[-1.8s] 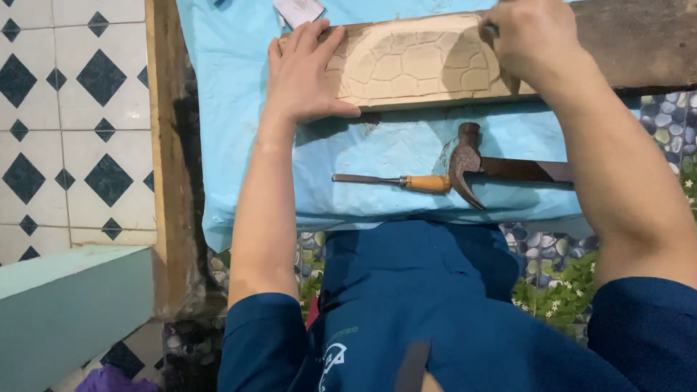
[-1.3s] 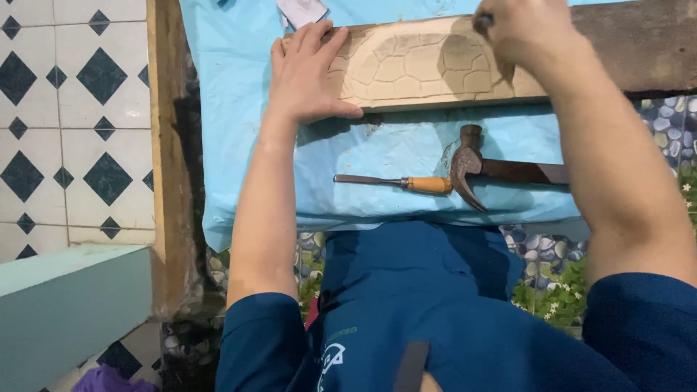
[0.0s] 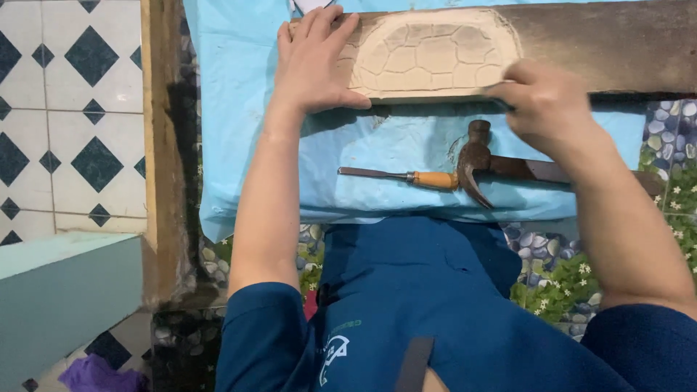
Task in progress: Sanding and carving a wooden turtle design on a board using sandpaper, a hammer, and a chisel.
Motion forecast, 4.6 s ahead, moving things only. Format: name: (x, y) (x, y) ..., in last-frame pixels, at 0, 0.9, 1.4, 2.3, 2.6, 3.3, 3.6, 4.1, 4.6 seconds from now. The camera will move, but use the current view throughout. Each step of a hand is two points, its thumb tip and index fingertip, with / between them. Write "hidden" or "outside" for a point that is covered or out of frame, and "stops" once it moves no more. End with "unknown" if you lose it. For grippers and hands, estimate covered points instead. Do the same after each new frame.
folded blue sandpaper piece: (501, 100) (443, 83) (423, 48) (374, 59) (378, 77) hidden hidden hidden hidden
wooden board with turtle carving: (501, 51) (493, 56) (486, 57) (481, 60) (473, 63) (470, 62) (473, 62) (478, 61) (471, 64)
left hand: (368, 108)/(354, 18) (370, 109)/(356, 21) (370, 108)/(354, 21) (327, 37)/outside (303, 41)/outside (321, 38)/outside (327, 43)/outside (329, 43)/outside (315, 46)/outside
right hand: (522, 97)/(487, 91) (458, 95)/(436, 94) (416, 47)/(422, 48) (363, 59)/(362, 56) (368, 82)/(368, 86) (376, 78)/(380, 83) (370, 85)/(380, 83) (373, 79)/(380, 80) (383, 89)/(381, 87)

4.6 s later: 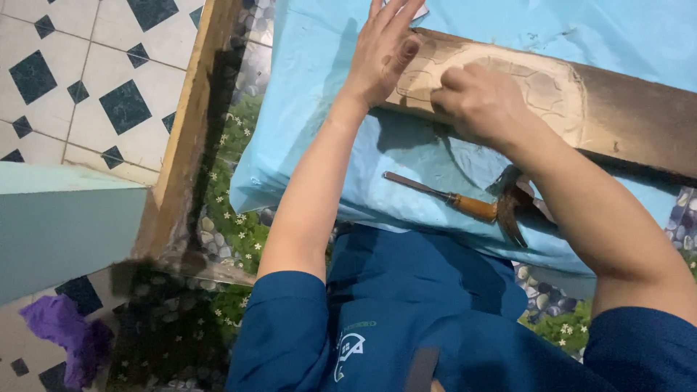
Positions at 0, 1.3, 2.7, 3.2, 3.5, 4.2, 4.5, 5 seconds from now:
folded blue sandpaper piece: hidden (409, 80) (406, 80) (634, 148) (674, 179) (570, 114) (556, 91) (517, 70)
wooden board with turtle carving: (555, 101) (555, 101) (570, 108) (590, 118) (596, 125) (594, 113) (604, 106) (591, 98)
left hand: (413, 45)/outside (382, 30)/outside (395, 28)/outside (396, 17)/outside (410, 27)/outside (416, 33)/(410, 14) (413, 31)/(409, 8) (418, 30)/(415, 9)
right hand: (447, 105)/(445, 103) (408, 81)/(406, 86) (401, 89)/(411, 91) (623, 148)/(628, 138) (653, 187)/(679, 165) (574, 117)/(564, 116) (573, 101)/(554, 96) (514, 66)/(509, 72)

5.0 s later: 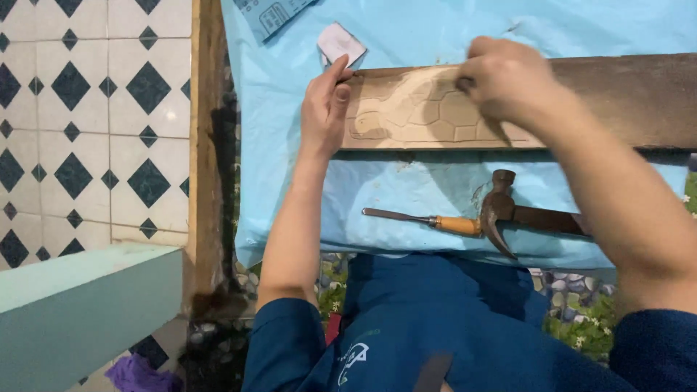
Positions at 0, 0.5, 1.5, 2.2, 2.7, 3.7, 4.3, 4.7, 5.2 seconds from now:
folded blue sandpaper piece: (464, 83) (417, 85) (501, 67) (486, 103) (481, 88) (482, 127) (457, 112) (454, 117) (622, 189)
wooden board with turtle carving: (534, 103) (536, 103) (559, 101) (546, 102) (544, 103) stops
left hand: (342, 89)/(345, 59) (345, 89)/(346, 59) (348, 88)/(352, 70) (348, 89)/(349, 59) (349, 91)/(354, 64) stops
right hand: (459, 81)/(459, 84) (409, 96)/(406, 91) (494, 70)/(489, 61) (496, 121)/(501, 129) (492, 104)/(494, 102) (499, 131)/(500, 143) (465, 122)/(473, 129) (463, 125)/(475, 131) (600, 191)/(609, 178)

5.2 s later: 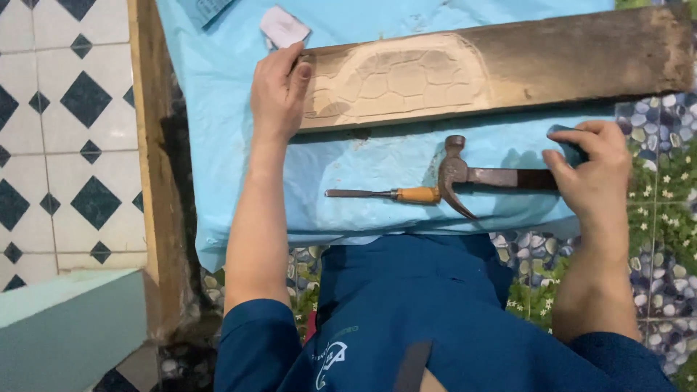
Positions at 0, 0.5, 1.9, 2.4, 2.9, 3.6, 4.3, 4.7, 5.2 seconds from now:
folded blue sandpaper piece: (566, 146) (550, 58) (423, 137) (423, 137) (395, 108) (392, 68) (392, 66) (376, 63) (367, 50)
left hand: (303, 68)/(304, 47) (305, 65)/(306, 47) (432, 202)/(430, 181) (429, 176)/(429, 157) (378, 107)/(386, 100) (364, 76)/(374, 88) (364, 78)/(371, 82) (356, 76)/(361, 79) (363, 59)/(365, 64)
right hand: (548, 148)/(553, 134) (549, 63)/(550, 41) (466, 179)/(466, 155) (468, 173)/(470, 154) (467, 177)/(466, 159) (475, 174)/(469, 154) stops

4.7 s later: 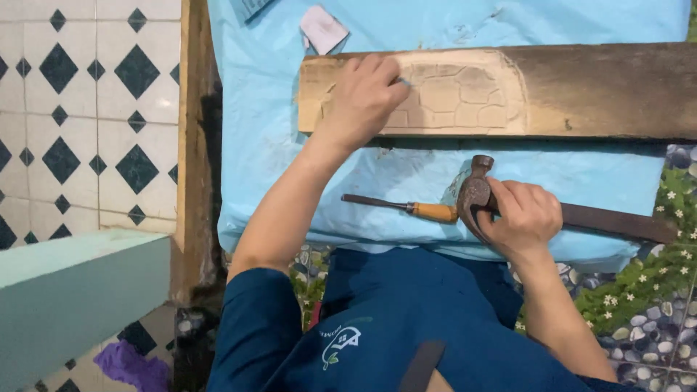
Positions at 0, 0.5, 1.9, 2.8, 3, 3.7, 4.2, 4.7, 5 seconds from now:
folded blue sandpaper piece: (404, 82) (397, 67) (431, 83) hidden hidden hidden hidden hidden hidden
left hand: (383, 92)/(387, 96) (392, 76)/(393, 82) (406, 81)/(407, 80) (386, 72)/(414, 82) (389, 76)/(404, 89) (422, 61)/(430, 84) (441, 57)/(431, 75) (433, 71)/(448, 80) (447, 71)/(450, 73)

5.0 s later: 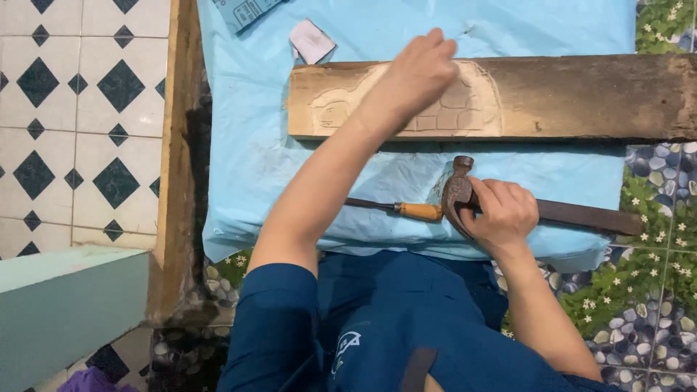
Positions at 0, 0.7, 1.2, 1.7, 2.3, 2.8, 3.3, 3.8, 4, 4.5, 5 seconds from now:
left hand: (427, 81)/(429, 81) (422, 80)/(431, 84) (427, 89)/(432, 101) (429, 84)/(423, 102) (319, 104)/(321, 107) (343, 116)/(338, 124) (340, 107)/(336, 106) (329, 115)/(334, 122) (317, 111)/(330, 117) (320, 128)/(332, 129) (337, 132)/(342, 136)

